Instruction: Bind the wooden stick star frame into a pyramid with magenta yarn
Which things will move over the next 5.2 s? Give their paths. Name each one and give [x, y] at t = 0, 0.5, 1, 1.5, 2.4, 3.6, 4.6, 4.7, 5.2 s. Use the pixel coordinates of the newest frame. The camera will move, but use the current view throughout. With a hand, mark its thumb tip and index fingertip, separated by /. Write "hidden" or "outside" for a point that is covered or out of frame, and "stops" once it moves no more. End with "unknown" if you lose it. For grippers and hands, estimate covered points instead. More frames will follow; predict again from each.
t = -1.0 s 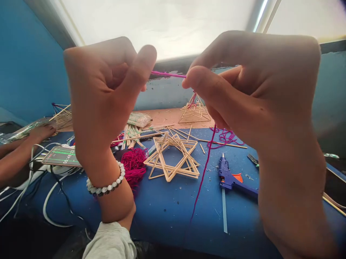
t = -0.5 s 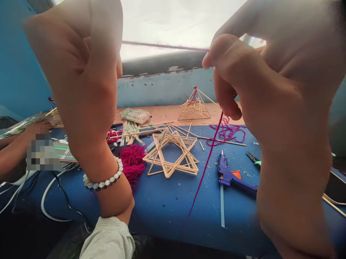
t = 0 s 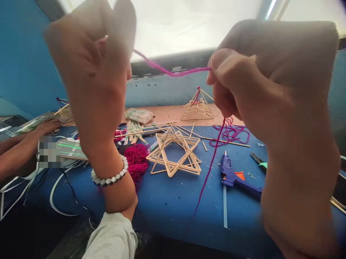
magenta yarn strand: [223, 125] [191, 121] [198, 116] [198, 120] [217, 108] [213, 113] [223, 112] [216, 119] [175, 114]
left hand: [138, 21]/[120, 81] [188, 54]/[163, 92] [197, 53]/[156, 100] [196, 51]/[161, 93] [182, 57]/[170, 74] [195, 37]/[170, 97] unknown
right hand: [219, 60]/[215, 89] [177, 92]/[181, 85] [175, 93]/[188, 95] [176, 101]/[182, 100] [196, 67]/[204, 80] [182, 83]/[196, 89] [180, 77]/[204, 74] [178, 82]/[197, 79] [170, 74]/[173, 85]

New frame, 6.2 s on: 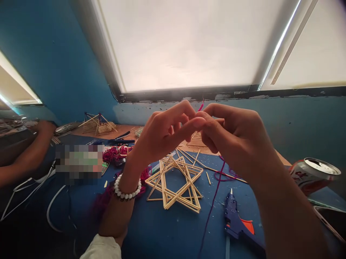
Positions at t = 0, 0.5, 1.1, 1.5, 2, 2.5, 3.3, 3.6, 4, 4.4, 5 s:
magenta yarn strand: [223, 165] [211, 148] [192, 163] [171, 162] [189, 155] [204, 160] [185, 217] [188, 197] [186, 195] [197, 210] [194, 216]
left hand: [202, 123]/[194, 129] [192, 114]/[185, 124] [167, 112]/[161, 128] [151, 158]/[143, 171] [159, 214]/[156, 216] [148, 174]/[149, 183] [168, 208]/[169, 196] [167, 205]/[169, 194] [167, 205]/[170, 201] [168, 205]/[171, 201] [167, 206]/[169, 205]
right hand: [191, 115]/[199, 138] [192, 108]/[193, 134] [170, 125]/[170, 128] [164, 130]/[167, 136] [180, 121]/[180, 125] [192, 117]/[193, 125] [187, 196]/[182, 194] [192, 201]/[188, 198] [191, 201]/[187, 196] [196, 203]/[191, 199] [189, 209]/[186, 207]

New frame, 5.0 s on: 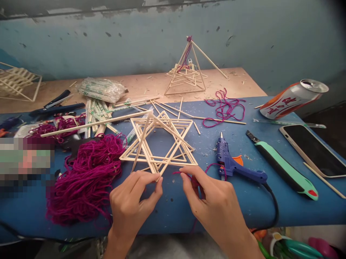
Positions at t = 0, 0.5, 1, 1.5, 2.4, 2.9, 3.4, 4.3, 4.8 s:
magenta yarn strand: [194, 181] [192, 172] [188, 166] [185, 165] [175, 170] [208, 177] [181, 177] [174, 171] [174, 167]
left hand: [157, 179]/[160, 178] [160, 173]/[170, 167] [165, 158]/[176, 142] [166, 157]/[176, 140] [167, 174]/[175, 166] [173, 194]/[171, 191] [177, 189]/[182, 179] [178, 174]/[176, 169] [179, 174]/[180, 169]
right hand: [186, 175]/[181, 174] [183, 161]/[181, 162] [182, 159]/[179, 160] [181, 158]/[176, 159] [177, 174]/[167, 165] [178, 183]/[169, 182] [187, 190]/[181, 191] [185, 188]/[178, 188] [178, 175]/[177, 175]

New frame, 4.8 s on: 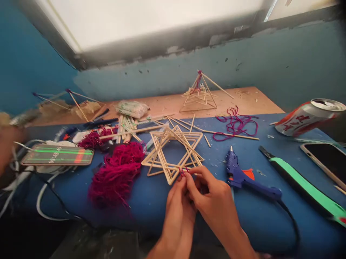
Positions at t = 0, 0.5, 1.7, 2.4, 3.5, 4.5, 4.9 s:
magenta yarn strand: [184, 172] [184, 174] [183, 177] [186, 179] [184, 178] [190, 193] [192, 191]
left hand: [187, 178]/[189, 175] [186, 178]/[187, 174] [187, 180]/[187, 176] [188, 180]/[190, 175] [182, 180]/[188, 176] [196, 216]/[199, 194] [171, 181]/[184, 168]
right hand: [187, 178]/[186, 178] [185, 174]/[187, 174] [180, 178]/[184, 182] [184, 172]/[189, 177] [187, 182]/[190, 180] [178, 159]/[178, 158] [186, 184]/[184, 185]

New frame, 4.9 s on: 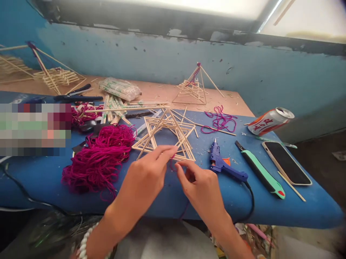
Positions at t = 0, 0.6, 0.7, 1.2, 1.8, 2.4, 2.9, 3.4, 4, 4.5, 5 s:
magenta yarn strand: [184, 171] [173, 154] [173, 153] [180, 159] [183, 166] [175, 152] [175, 154] [175, 155] [177, 160] [184, 168] [196, 175]
wooden stick star frame: [165, 137] [170, 135] [169, 135] [170, 135] [172, 135] [173, 136] [172, 136] [172, 136] stops
left hand: [166, 162]/[179, 151] [173, 149]/[179, 143] [172, 148]/[178, 144] [168, 143]/[172, 144] [172, 150]/[181, 143] [174, 151]/[173, 153] [173, 149]/[174, 151] [172, 148]/[172, 152] [175, 150]/[171, 150] [178, 150]/[175, 149] [177, 147]/[175, 150]
right hand: [178, 166]/[176, 167] [173, 162]/[169, 162] [175, 163]/[171, 163] [188, 168]/[186, 172] [186, 164]/[187, 166] [178, 155]/[177, 158] [179, 157]/[178, 159] [181, 159]/[177, 161] [180, 165]/[178, 167] [193, 167]/[189, 169] [190, 147]/[183, 142]

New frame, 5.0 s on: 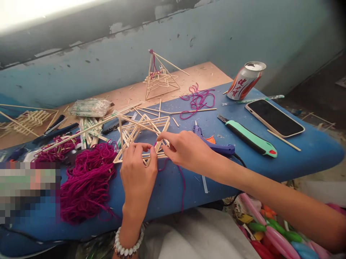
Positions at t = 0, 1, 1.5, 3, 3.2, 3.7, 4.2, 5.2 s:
magenta yarn strand: [178, 168] [175, 165] [175, 165] [179, 165] [179, 167] [178, 167] [178, 170] [153, 158]
left hand: [152, 149]/[151, 152] [149, 145]/[148, 142] [143, 148]/[145, 143] [150, 149]/[152, 149] [152, 149]/[154, 149] [149, 149]/[154, 144] [154, 154]/[156, 154] [147, 164]/[150, 160]
right hand: [164, 144]/[158, 141] [151, 141]/[152, 147] [154, 144]/[155, 149] [169, 145]/[163, 150] [164, 146]/[161, 150] [162, 149]/[161, 150] [152, 150]/[153, 153] [159, 164]/[158, 166]

